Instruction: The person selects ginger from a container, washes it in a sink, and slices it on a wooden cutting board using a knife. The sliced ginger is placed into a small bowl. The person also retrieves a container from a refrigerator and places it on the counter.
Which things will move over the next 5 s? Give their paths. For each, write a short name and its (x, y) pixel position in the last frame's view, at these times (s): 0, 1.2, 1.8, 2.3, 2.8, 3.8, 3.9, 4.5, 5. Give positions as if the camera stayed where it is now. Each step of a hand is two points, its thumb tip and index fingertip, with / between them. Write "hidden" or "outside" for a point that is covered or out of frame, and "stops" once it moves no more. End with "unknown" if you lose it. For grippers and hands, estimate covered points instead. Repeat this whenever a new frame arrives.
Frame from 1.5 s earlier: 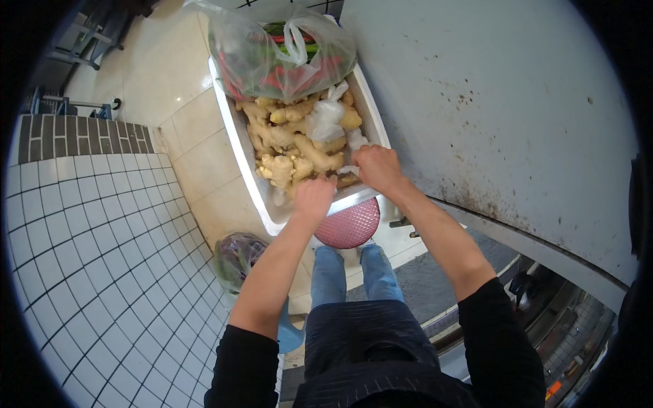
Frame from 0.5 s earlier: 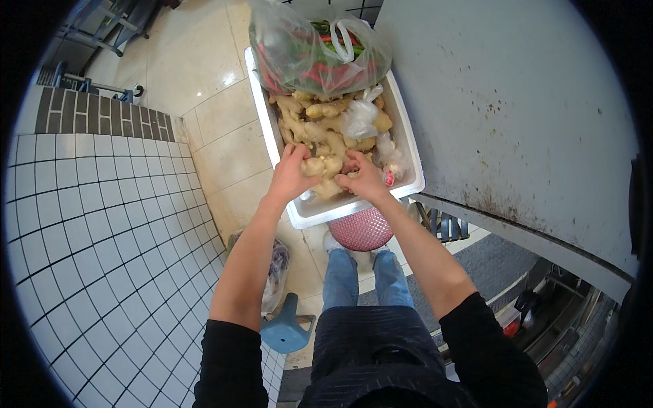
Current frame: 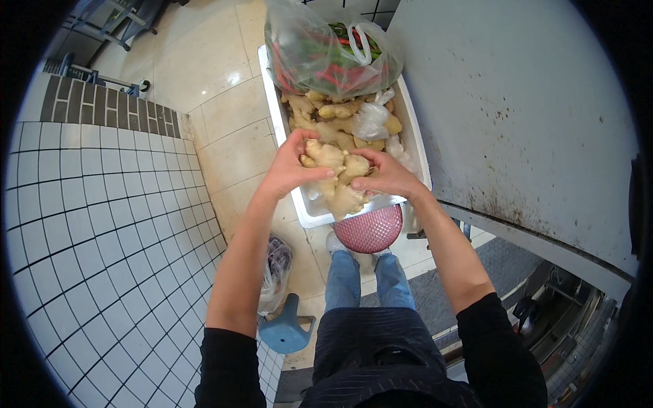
elongated ginger piece: hidden (378, 179) (422, 236) (518, 330) (542, 347) (582, 317) (587, 313) (600, 296) (594, 303)
small rounded ginger piece: hidden (385, 201) (432, 266) (519, 353) (544, 359) (585, 318) (590, 314) (600, 302) (594, 308)
left hand: (332, 170)/(321, 139) (324, 172)/(315, 180) (428, 248)/(431, 222) (528, 321)/(526, 323) (549, 344)/(546, 344) (586, 318)/(585, 315) (590, 315)/(589, 312) (598, 301)/(599, 301) (594, 307)/(593, 308)
right hand: (352, 184)/(349, 163) (390, 165)/(374, 172) (453, 230)/(417, 240) (517, 358)/(525, 343) (541, 358)/(548, 356) (584, 317)/(586, 318) (587, 317)/(590, 316) (599, 307)/(599, 306) (594, 314)/(594, 312)

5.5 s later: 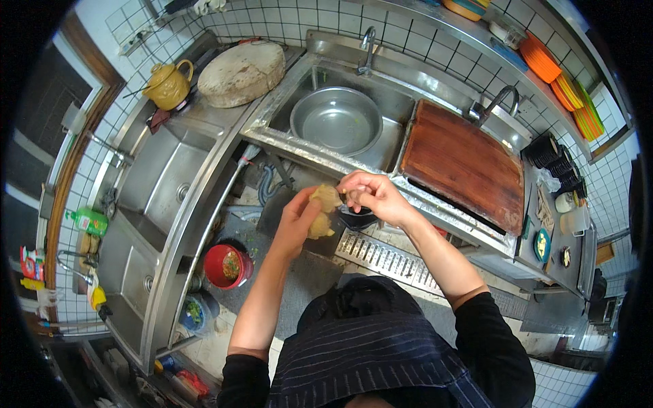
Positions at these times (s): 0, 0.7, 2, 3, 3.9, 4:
elongated ginger piece: (319, 225) (351, 161) (336, 128) (345, 137) (363, 140) (363, 141)
small rounded ginger piece: (325, 198) (370, 140) (357, 118) (366, 129) (383, 135) (383, 135)
left hand: (318, 199)/(324, 189) (360, 145)/(359, 131) (350, 121)/(357, 117) (357, 129)/(363, 126) (377, 131)/(379, 133) (377, 131)/(379, 132)
right hand: (350, 190)/(341, 191) (373, 149)/(372, 121) (357, 125)/(365, 107) (361, 130)/(373, 116) (378, 140)/(393, 126) (378, 140)/(393, 125)

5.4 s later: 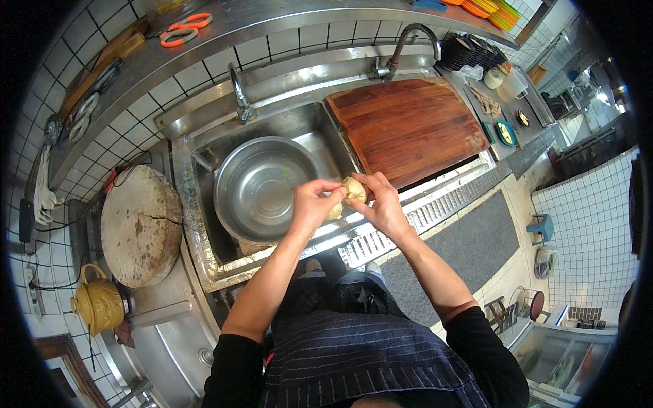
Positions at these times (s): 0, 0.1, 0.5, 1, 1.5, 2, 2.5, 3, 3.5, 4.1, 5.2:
elongated ginger piece: (335, 210) (334, 209) (338, 208) (342, 212) (322, 219) (302, 217) (285, 215) (271, 214) (274, 201) hidden (278, 195)
small rounded ginger piece: (353, 190) (353, 190) (356, 190) (369, 187) (365, 187) (335, 190) (308, 194) (285, 197) (278, 177) (276, 176) (281, 173)
left hand: (341, 190)/(340, 188) (340, 189)/(341, 188) (337, 187)/(340, 187) (337, 191)/(344, 198) (323, 203)/(322, 209) (274, 219)/(274, 216) (264, 213)/(261, 207) (268, 200)/(273, 206) (273, 180)/(269, 169) (281, 180)/(275, 173) (265, 180)/(268, 172)
right hand: (352, 203)/(355, 177) (352, 204)/(356, 177) (354, 199)/(356, 179) (378, 181)/(368, 178) (361, 189)/(362, 182) (295, 223)/(288, 217) (291, 194)/(296, 199) (279, 185)/(276, 193) (276, 186)/(272, 168) (283, 164)/(276, 166) (284, 178)/(282, 166)

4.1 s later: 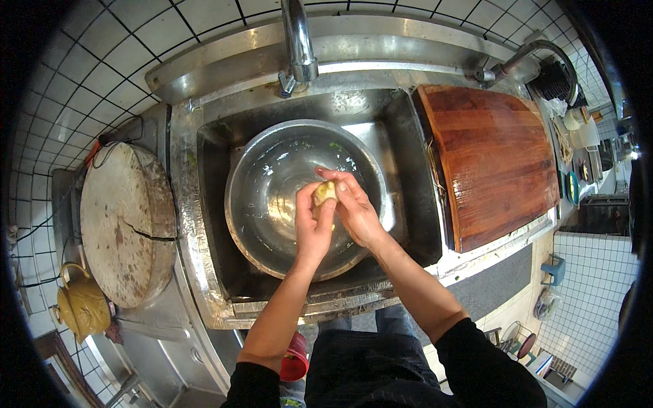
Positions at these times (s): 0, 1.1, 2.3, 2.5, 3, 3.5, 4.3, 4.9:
elongated ginger piece: hidden (326, 228) (336, 230) (332, 227) (328, 235) (326, 232) (308, 239) (309, 242)
small rounded ginger piece: (325, 193) (336, 195) (330, 199) (329, 194) (318, 203) (323, 193) (338, 207) (335, 212)
left hand: (331, 200)/(323, 185) (308, 201)/(314, 186) (332, 205)/(325, 189) (327, 200)/(321, 187) (297, 196)/(312, 194) (325, 200)/(313, 187) (321, 213)/(323, 206) (319, 216)/(321, 212)
right hand: (341, 180)/(327, 178) (340, 205)/(338, 184) (340, 180)/(330, 187) (346, 182)/(325, 186) (325, 197)/(315, 191) (336, 197)/(330, 183) (345, 205)/(336, 189) (342, 206)/(332, 195)

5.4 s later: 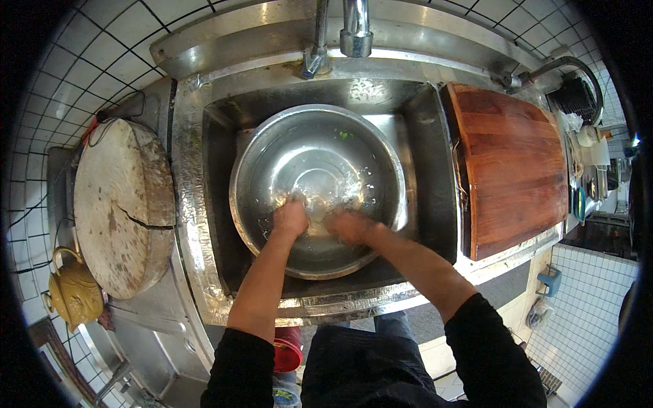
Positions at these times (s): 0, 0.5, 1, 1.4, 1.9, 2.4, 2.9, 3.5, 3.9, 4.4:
elongated ginger piece: (322, 206) (323, 176) (333, 174) (346, 172) (356, 165) (347, 177) (352, 186) (350, 192) stops
small rounded ginger piece: (347, 207) (343, 206) (350, 203) (353, 208) (357, 214) (371, 201) (377, 203) stops
left hand: (303, 210)/(298, 206) (317, 164)/(317, 164) (337, 171)/(324, 155) (345, 175)/(343, 170) (362, 172)/(346, 152) (346, 175)/(344, 158) (343, 186)/(347, 169) (339, 197)/(341, 179) (342, 194)/(344, 175) (335, 196)/(339, 182)
right hand: (341, 226)/(335, 215) (331, 199)/(333, 183) (349, 173)/(341, 176) (356, 170)/(351, 168) (356, 187)/(366, 173) (349, 199)/(357, 166) (358, 201)/(361, 174) (359, 203)/(356, 181) (361, 202)/(358, 180) (359, 207)/(356, 183)

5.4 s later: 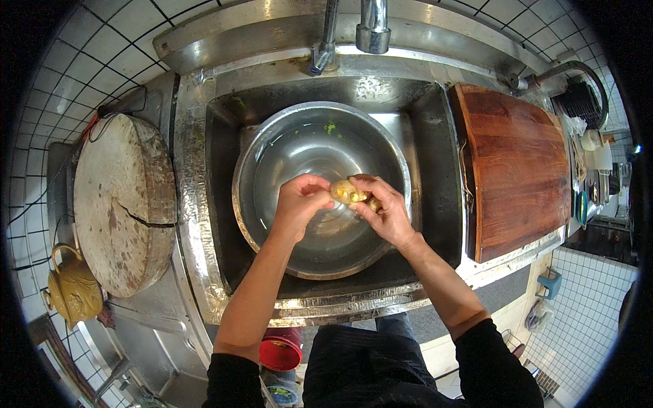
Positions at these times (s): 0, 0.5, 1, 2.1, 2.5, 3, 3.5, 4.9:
elongated ginger piece: (348, 192) (332, 189) (321, 188) hidden hidden hidden (318, 195) (232, 220)
small rounded ginger piece: (373, 204) (347, 204) (329, 203) hidden hidden hidden (376, 178) (412, 201)
left hand: (329, 192)/(330, 187) (290, 199)/(288, 194) (312, 169)/(311, 172) (308, 198)/(303, 186) (305, 194)/(302, 180) (315, 191)/(306, 187) (310, 173)/(325, 168) (215, 152)/(229, 173)
right hand: (354, 207)/(353, 183) (336, 211)/(333, 196) (325, 176)/(323, 183) (346, 197)/(343, 176) (334, 186)/(333, 169) (335, 203)/(331, 188) (380, 149)/(363, 156) (383, 170)/(374, 168)

